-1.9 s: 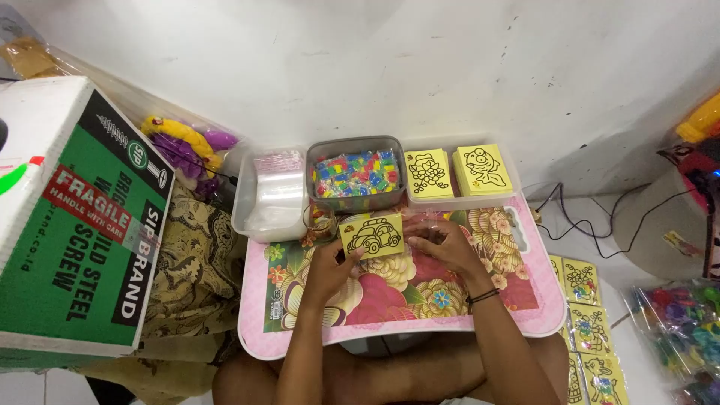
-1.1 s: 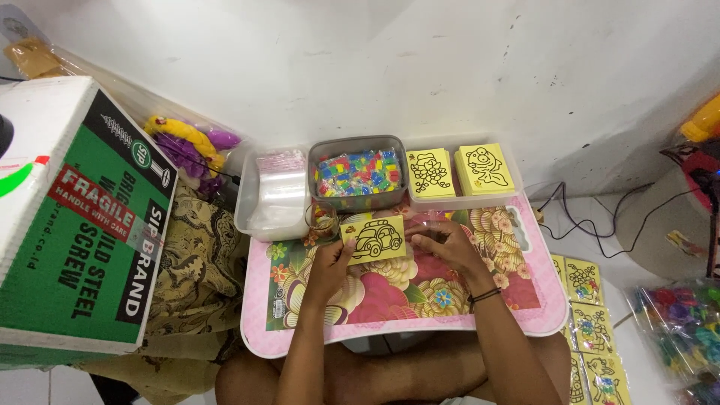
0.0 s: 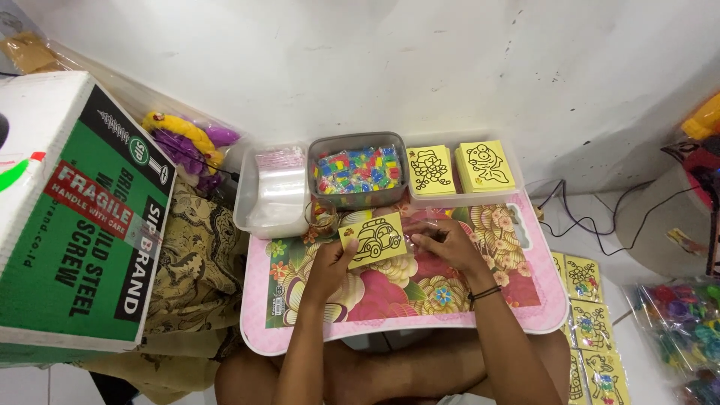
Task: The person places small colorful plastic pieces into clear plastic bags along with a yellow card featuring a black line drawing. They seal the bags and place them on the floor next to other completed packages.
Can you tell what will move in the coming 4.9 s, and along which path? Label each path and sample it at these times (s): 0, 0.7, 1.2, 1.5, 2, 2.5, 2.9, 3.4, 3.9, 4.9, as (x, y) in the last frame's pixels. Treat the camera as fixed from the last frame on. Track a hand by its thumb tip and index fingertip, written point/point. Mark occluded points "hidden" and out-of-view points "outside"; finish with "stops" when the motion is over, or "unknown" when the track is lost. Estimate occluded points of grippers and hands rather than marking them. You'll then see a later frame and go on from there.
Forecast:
small packet of colorful pieces: hidden hidden hidden hidden hidden hidden hidden hidden (357, 178) (438, 202)
left hand: (354, 238)/(346, 270) (361, 245)/(352, 267) (361, 246)/(352, 269) (350, 237)/(351, 267) (346, 232)/(345, 268) (345, 237)/(352, 267) (349, 236)/(347, 268) (349, 237)/(349, 265) (347, 234)/(342, 267) (338, 235)/(348, 252)
right hand: (414, 239)/(406, 230) (420, 227)/(409, 230) (416, 237)/(406, 229) (410, 239)/(403, 238) (412, 240)/(401, 226) (422, 226)/(417, 233) (431, 214)/(430, 224) (465, 177)/(444, 190) (364, 182)/(361, 180) (450, 208)/(448, 195)

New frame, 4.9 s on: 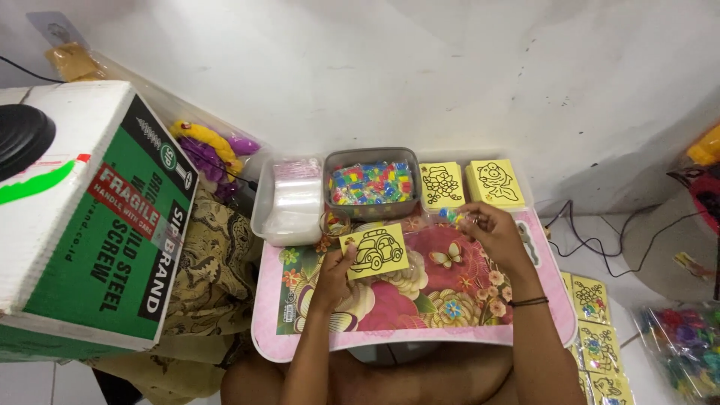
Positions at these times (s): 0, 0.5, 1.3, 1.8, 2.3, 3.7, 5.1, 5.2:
yellow card with car drawing: (374, 251) (377, 255) (380, 262) (385, 260) (388, 263) (387, 262) (379, 262) (379, 266)
clear plastic bag: (390, 246) (395, 253) (397, 260) (400, 259) (403, 262) (403, 261) (391, 266) (391, 268)
small packet of colorful pieces: (449, 216) (412, 252) (381, 256) (377, 249) (376, 252) (374, 248) (360, 245) (360, 245)
left hand: (351, 245)/(360, 262) (353, 248)/(365, 264) (359, 252)/(366, 272) (374, 259)/(366, 277) (377, 260)/(365, 282) (374, 258)/(364, 282) (366, 252)/(354, 279) (363, 252)/(354, 279)
right hand: (461, 222)/(459, 210) (424, 253)/(418, 241) (395, 261)/(393, 246) (391, 255)/(405, 256) (393, 253)/(400, 255) (398, 254)/(398, 247) (365, 239)/(350, 219) (354, 237)/(340, 228)

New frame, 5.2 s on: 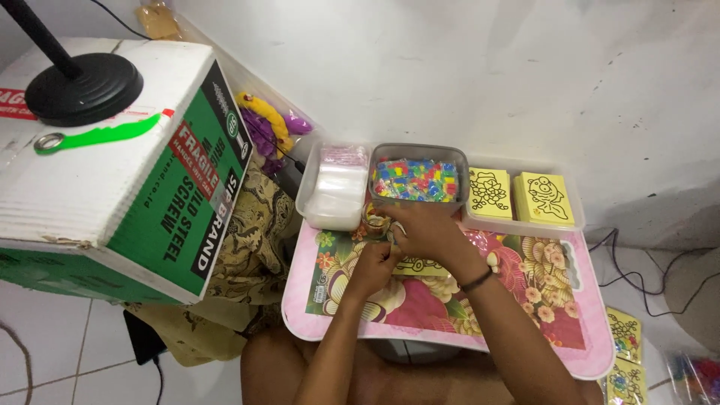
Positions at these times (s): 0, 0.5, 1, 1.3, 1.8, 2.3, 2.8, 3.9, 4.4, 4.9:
clear plastic bag: (429, 267) (431, 263) (433, 261) (432, 260) (433, 257) stops
thin wooden stick: hidden hidden hidden hidden (390, 212) (507, 223) (503, 243) (517, 243) (510, 243) (507, 247)
left hand: (402, 246)/(389, 271) (407, 252)/(388, 269) (408, 250)/(390, 269) (408, 249)/(392, 269) (407, 247)/(392, 266) (407, 249)/(403, 267) (400, 248)/(405, 259) (405, 249)/(408, 263) stops
right hand: (396, 230)/(383, 218) (397, 225)/(382, 218) (393, 224)/(388, 225) (392, 221)/(386, 222) (395, 213)/(391, 210) (506, 223)/(511, 222) (497, 246)/(499, 244) (509, 249)/(516, 231) (504, 242)/(505, 239) (502, 244)/(503, 249)

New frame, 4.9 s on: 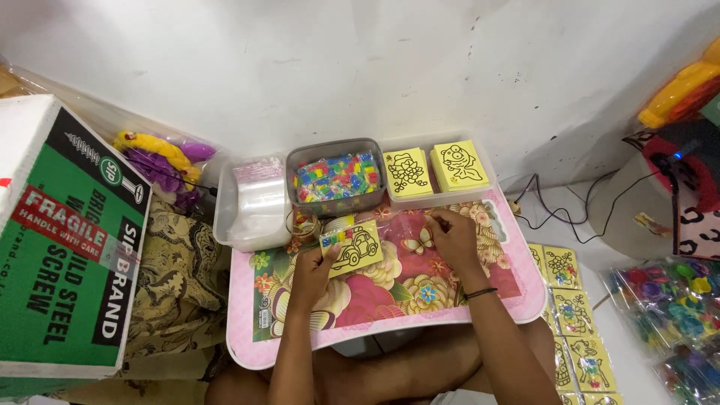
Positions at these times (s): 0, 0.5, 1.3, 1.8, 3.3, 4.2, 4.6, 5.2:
thin wooden stick: (431, 219) (421, 224) (403, 232) (394, 236) (375, 235) (371, 240) (369, 240) (365, 238)
left hand: (334, 248)/(340, 265) (330, 247)/(341, 257) (328, 246)/(338, 257) (325, 248)/(334, 257) (338, 258)/(332, 244) (339, 257)/(336, 260) (339, 254)/(331, 272) (336, 253)/(331, 270)
right hand: (426, 218)/(428, 223) (418, 229)/(416, 224) (412, 236)/(409, 228) (391, 237)/(387, 230) (373, 224)/(374, 228) (368, 248)/(375, 240) (370, 250)/(380, 243) (370, 243)/(367, 237)

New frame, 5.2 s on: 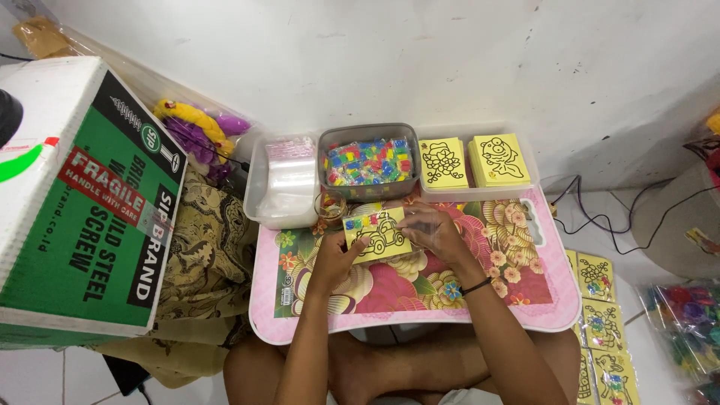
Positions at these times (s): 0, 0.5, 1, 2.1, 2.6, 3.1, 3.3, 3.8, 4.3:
yellow card with car drawing: (377, 235) (377, 233) (376, 233) (377, 236) (375, 230) (369, 226) (362, 219) (392, 233) (397, 248)
clear plastic bag: (393, 233) (393, 232) (392, 232) (393, 234) (390, 227) (385, 220) (377, 211) (398, 223) (394, 238)
small packet of colorful pieces: (361, 222) (361, 221) (361, 221) (363, 229) (359, 225) (353, 221) (347, 218) (378, 240) (390, 262)
left hand: (367, 240)/(360, 257) (366, 243)/(361, 232) (367, 240)/(368, 247) (368, 240)/(360, 254) (361, 241)/(362, 234) (358, 230)/(363, 236) (352, 226)/(359, 231) (368, 234)/(368, 257) (372, 241)/(371, 234)
right hand: (403, 233)/(400, 227) (401, 235)/(394, 235) (402, 234)/(393, 232) (402, 232)/(389, 233) (429, 214)/(427, 226) (456, 207)/(448, 229) (440, 221)/(432, 240) (412, 227)/(409, 221) (409, 231)/(408, 219)

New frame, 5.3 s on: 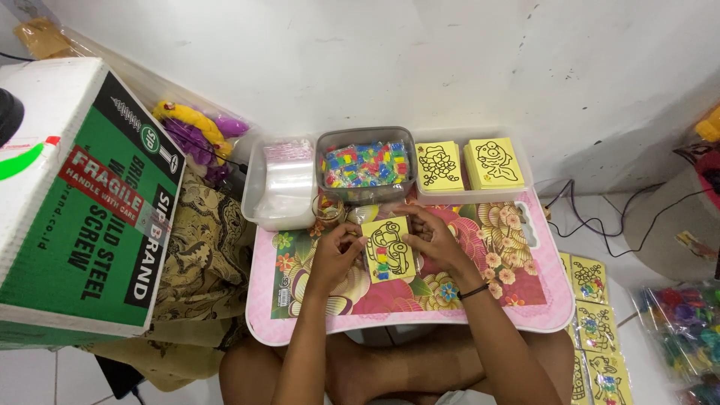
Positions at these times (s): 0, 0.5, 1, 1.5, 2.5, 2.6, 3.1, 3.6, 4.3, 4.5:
clear plastic bag: (386, 240) (388, 240) (388, 245) (389, 249) (389, 245) (391, 245) (392, 247) (386, 249) (391, 248) (392, 254)
left hand: (365, 238)/(364, 235) (366, 240)/(361, 231) (364, 240)/(364, 218) (360, 233)/(365, 235) (351, 227)/(354, 248) (362, 231)/(363, 251) (382, 242)/(379, 244) (385, 246)/(378, 237) (385, 247)/(374, 225) (389, 255)/(375, 231)
right hand: (404, 239)/(395, 209) (403, 234)/(396, 202) (402, 236)/(395, 208) (404, 232)/(399, 221) (411, 220)/(404, 219) (411, 221)/(404, 220) (406, 223)/(408, 221) (385, 242)/(388, 235) (388, 244)/(395, 216) (388, 251)/(396, 213)

